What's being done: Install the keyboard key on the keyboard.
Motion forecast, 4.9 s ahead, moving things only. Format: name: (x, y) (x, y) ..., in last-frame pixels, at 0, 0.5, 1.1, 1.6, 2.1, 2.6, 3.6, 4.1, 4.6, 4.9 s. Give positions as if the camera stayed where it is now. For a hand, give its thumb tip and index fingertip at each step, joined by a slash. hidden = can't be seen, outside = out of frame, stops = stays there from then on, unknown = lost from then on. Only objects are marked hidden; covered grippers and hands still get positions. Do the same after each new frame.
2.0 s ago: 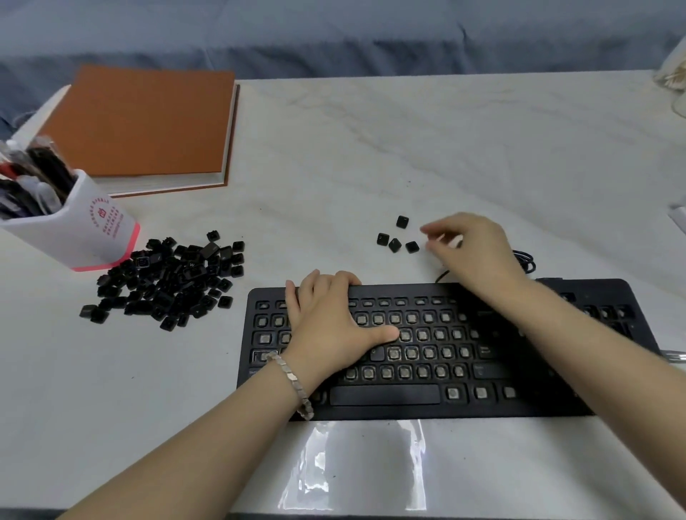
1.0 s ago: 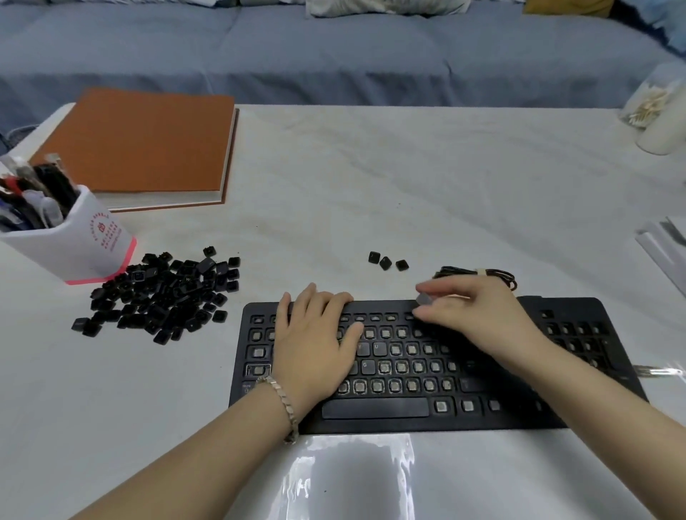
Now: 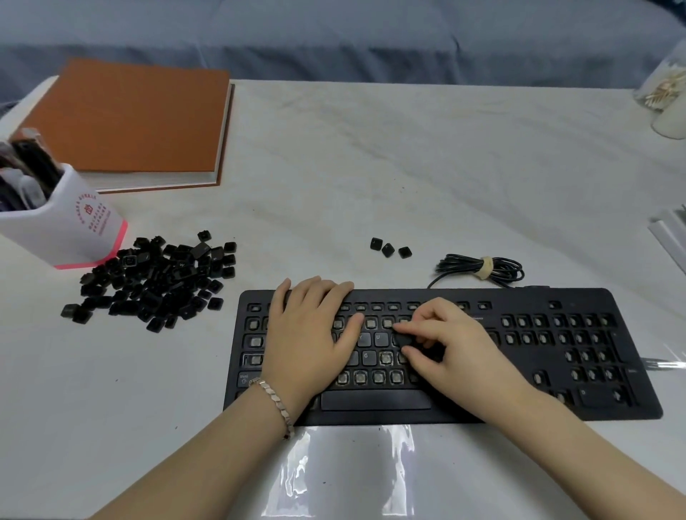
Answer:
small black keycap: (376, 243) (376, 243) (376, 243) (376, 243) (376, 243) (377, 241) (384, 309) (389, 353) stops
right hand: (400, 345)/(383, 323) (402, 339)/(393, 315) (395, 340)/(385, 323) (403, 350)/(396, 330) (386, 240)/(375, 216) (380, 243)/(370, 230) (427, 319)/(428, 298) (381, 363)/(383, 327) (384, 359)/(385, 340) (398, 356)/(395, 352)

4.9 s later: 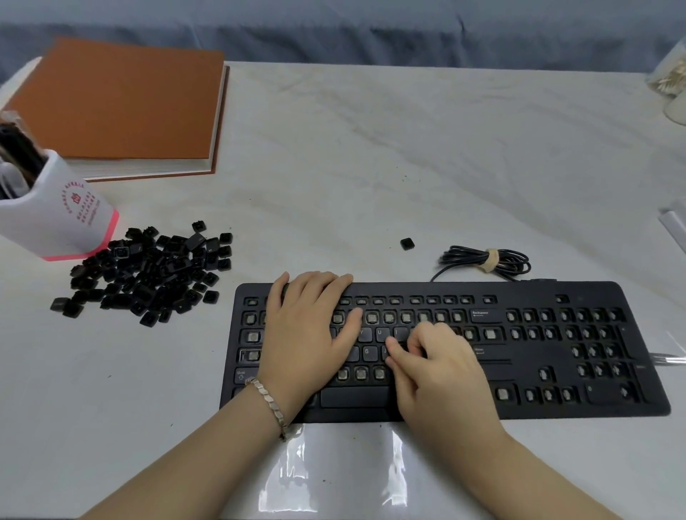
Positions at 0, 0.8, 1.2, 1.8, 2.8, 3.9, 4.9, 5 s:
small black keycap: hidden (446, 309) (432, 314) (438, 330) (411, 351) stops
small black keycap: (407, 243) (407, 243) (407, 243) (407, 243) (407, 243) (407, 243) (470, 289) (468, 299)
right hand: (400, 351)/(397, 348) (437, 310)/(429, 290) (426, 330)/(419, 302) (423, 340)/(425, 323) (398, 357)/(395, 335) (399, 329)/(414, 341) (481, 298)/(457, 272) (476, 328)/(456, 282)

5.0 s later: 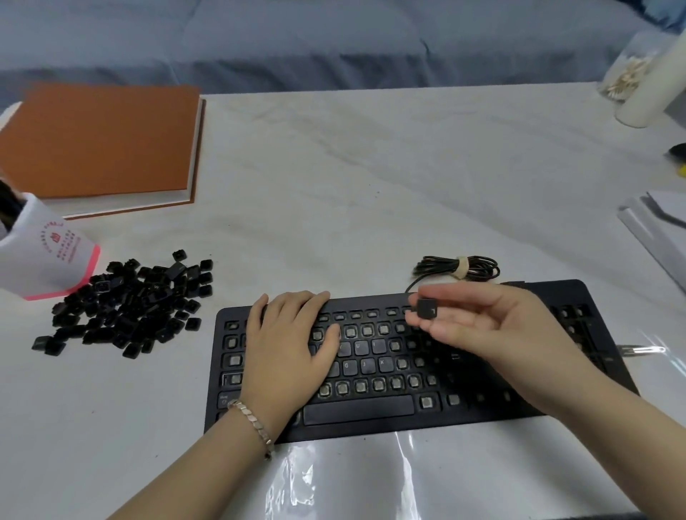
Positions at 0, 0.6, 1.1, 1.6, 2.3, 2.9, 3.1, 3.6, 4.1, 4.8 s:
black keyboard: (416, 359) (416, 359) (416, 359) (416, 359) (416, 359) (416, 359) (416, 359) (426, 361) (426, 360) (399, 349)
small black keycap: (427, 309) (431, 344) (411, 354) (407, 361) (404, 362) (396, 364) (393, 365) (385, 367) hidden hidden
left hand: (334, 324)/(328, 303) (334, 325)/(328, 303) (334, 325)/(328, 303) (334, 325)/(328, 302) (334, 325)/(328, 302) (336, 325)/(328, 302) (337, 323)/(330, 298) (227, 352)/(217, 322) (219, 344)/(236, 336) (165, 336)/(150, 307)
right hand: (435, 335)/(417, 293) (419, 354)/(421, 337) (406, 367)/(393, 344) (398, 363)/(389, 345) (396, 356)/(386, 342) (405, 378)/(400, 357) (401, 383)/(401, 364) (378, 445)/(347, 296) (375, 441)/(343, 294) (183, 317)/(178, 296)

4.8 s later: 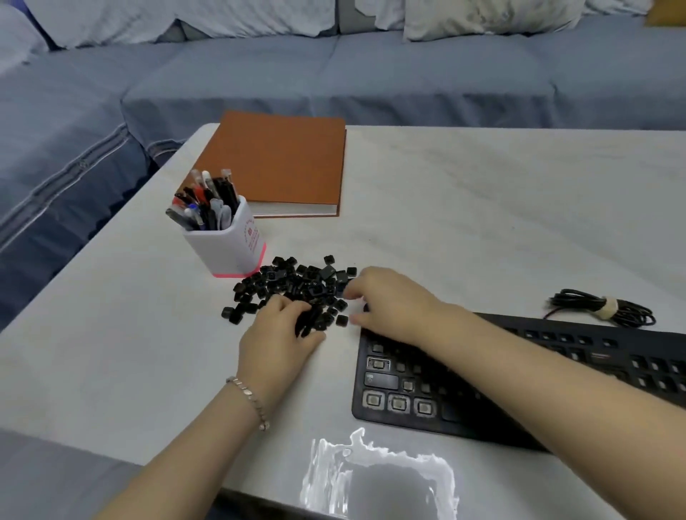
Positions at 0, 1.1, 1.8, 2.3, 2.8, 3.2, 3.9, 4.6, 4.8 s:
wide black keycap: hidden (332, 312) (447, 355) (539, 362) (533, 361) (532, 361) (532, 355) (478, 372) (434, 377)
small black labeled keycap: hidden (384, 306) (524, 368) (679, 360) (654, 362) (644, 362) stops
left hand: (322, 326)/(310, 300) (331, 315)/(340, 296) (431, 349)/(443, 344) (520, 359)/(538, 351) (513, 359)/(528, 351) (513, 361)/(529, 352) (518, 377)/(527, 343) (394, 353)/(408, 338) (338, 367)/(343, 351)
right hand: (346, 313)/(339, 294) (377, 325)/(377, 301) (491, 381)/(497, 359) (657, 367)/(657, 347) (630, 370)/(637, 354) (629, 369)/(623, 350) (631, 370)/(625, 355) (465, 367)/(469, 359) (418, 387)/(429, 369)

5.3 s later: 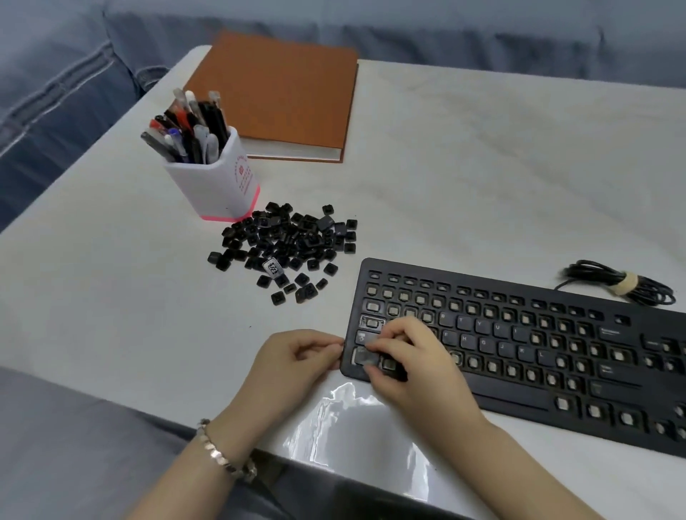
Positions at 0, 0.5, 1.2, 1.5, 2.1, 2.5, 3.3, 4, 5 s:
black keycap with pale underside: (273, 268) (273, 268) (273, 268) (270, 267) (306, 275) (339, 281) (386, 330) (427, 368) (420, 371)
left hand: (338, 347)/(350, 343) (363, 355)/(350, 346) (363, 352)/(343, 351) (292, 271)/(285, 253) (302, 263)/(302, 255) (348, 295)/(343, 268) (380, 345)/(393, 316) (385, 342)/(375, 305) (414, 366)/(382, 295)
right hand: (366, 365)/(364, 348) (358, 371)/(359, 358) (426, 289)/(436, 265) (426, 289)/(435, 265) (427, 290)/(435, 265) (426, 292)/(436, 266) (395, 347)/(384, 310) (422, 380)/(422, 356) (409, 385)/(412, 368)

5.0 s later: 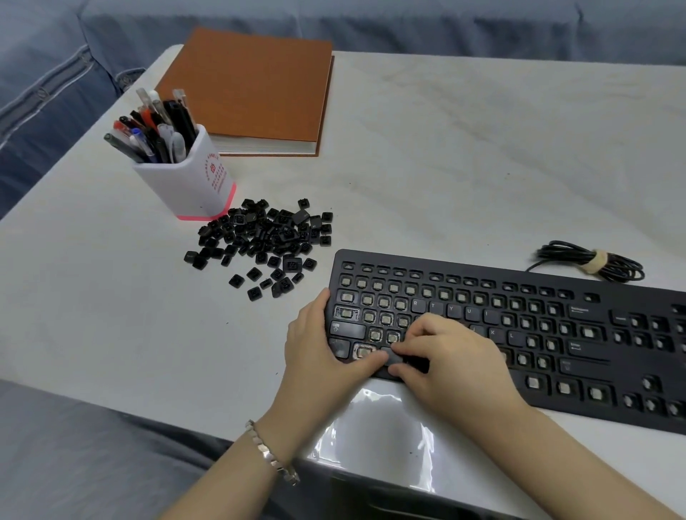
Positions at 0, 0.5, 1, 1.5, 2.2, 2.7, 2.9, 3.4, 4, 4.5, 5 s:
long black keycap: hidden hidden hidden hidden (402, 314) (611, 354) outside outside outside outside outside
black keycap: hidden hidden hidden hidden (378, 332) (492, 343) (536, 348) (575, 364) (566, 355) (558, 359) (552, 360)
left hand: (386, 352)/(353, 284) (394, 347)/(333, 271) (295, 290)/(284, 265) (293, 277)/(298, 276) (385, 311)/(399, 308) (500, 337)/(517, 339) (539, 357)/(562, 344) (566, 368)/(609, 372) (559, 360)/(584, 351) (551, 365)/(575, 353) (546, 366)/(567, 355)
right hand: (383, 371)/(386, 354) (427, 298)/(436, 262) (425, 296)/(434, 261) (426, 296)/(434, 261) (394, 327)/(391, 303) (597, 368)/(604, 340) outside outside outside outside outside

